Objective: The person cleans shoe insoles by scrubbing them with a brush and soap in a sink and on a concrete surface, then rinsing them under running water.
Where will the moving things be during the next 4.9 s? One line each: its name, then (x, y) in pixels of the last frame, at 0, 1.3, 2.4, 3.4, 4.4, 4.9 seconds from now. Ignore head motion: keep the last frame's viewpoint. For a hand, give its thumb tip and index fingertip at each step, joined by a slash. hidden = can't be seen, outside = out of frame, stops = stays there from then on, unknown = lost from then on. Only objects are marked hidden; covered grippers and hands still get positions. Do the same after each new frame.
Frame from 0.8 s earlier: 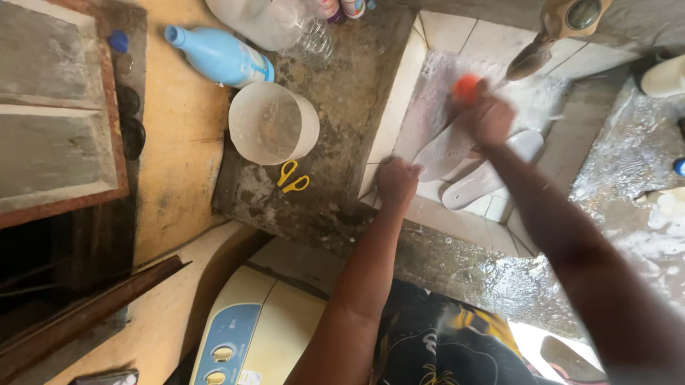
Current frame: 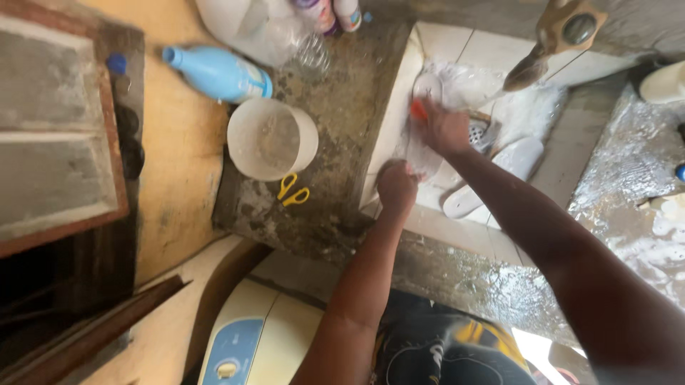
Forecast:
orange scrub brush: (420, 111) (442, 133) (456, 119) (500, 211) (484, 97) (419, 154)
white shoe insole: (424, 128) (454, 135) (444, 150) (470, 138) (446, 144) (459, 131)
left hand: (418, 176)/(407, 170) (424, 175)/(404, 175) (425, 179)/(406, 176) (493, 105)/(491, 94) (421, 171)/(405, 172) (416, 168)/(405, 173)
right hand: (412, 121)/(419, 102) (439, 132)/(457, 110) (463, 112)/(478, 109) (504, 200)/(507, 186) (452, 116)/(459, 103) (425, 142)/(435, 126)

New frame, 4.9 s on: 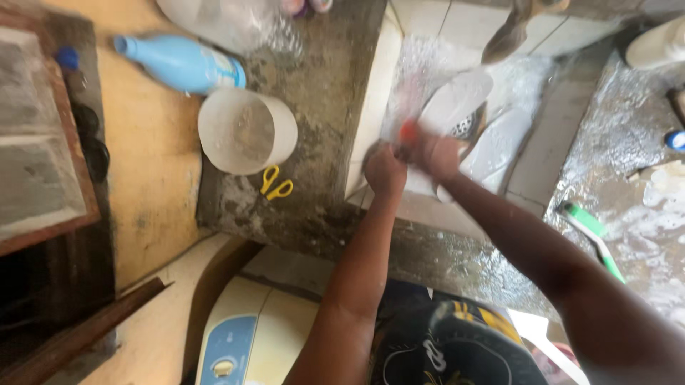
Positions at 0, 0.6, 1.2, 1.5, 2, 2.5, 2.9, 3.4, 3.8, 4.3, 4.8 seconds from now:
orange scrub brush: (410, 133) (477, 58) (478, 59) (424, 126) (412, 130) (459, 71) (521, 118) (534, 162) (443, 122) (463, 65) (416, 135)
white shoe insole: (449, 107) (443, 118) (431, 127) (437, 113) (428, 108) (421, 122) (443, 117) (422, 106) stops
white shoe insole: (490, 152) (490, 152) (490, 152) (490, 152) (490, 152) (490, 152) (490, 152) (478, 135) (461, 115) (441, 116) (450, 114)
left hand: (407, 148)/(397, 153) (408, 156)/(397, 162) (411, 158)/(390, 160) (412, 160)/(395, 162) (405, 158)/(394, 164) (405, 162)/(395, 171) (448, 98)/(443, 94) (467, 157)/(451, 164) (422, 150)/(410, 148) (418, 144)/(407, 145) (416, 147)/(409, 128)
right hand: (416, 120)/(425, 102) (457, 84)/(479, 79) (463, 72)/(478, 73) (441, 115)/(454, 104) (411, 138)/(411, 115) (446, 87)/(450, 87) (523, 106)/(536, 86) (538, 148)/(555, 128) (435, 141)/(439, 117) (445, 88)/(462, 86) (426, 111)/(433, 93)

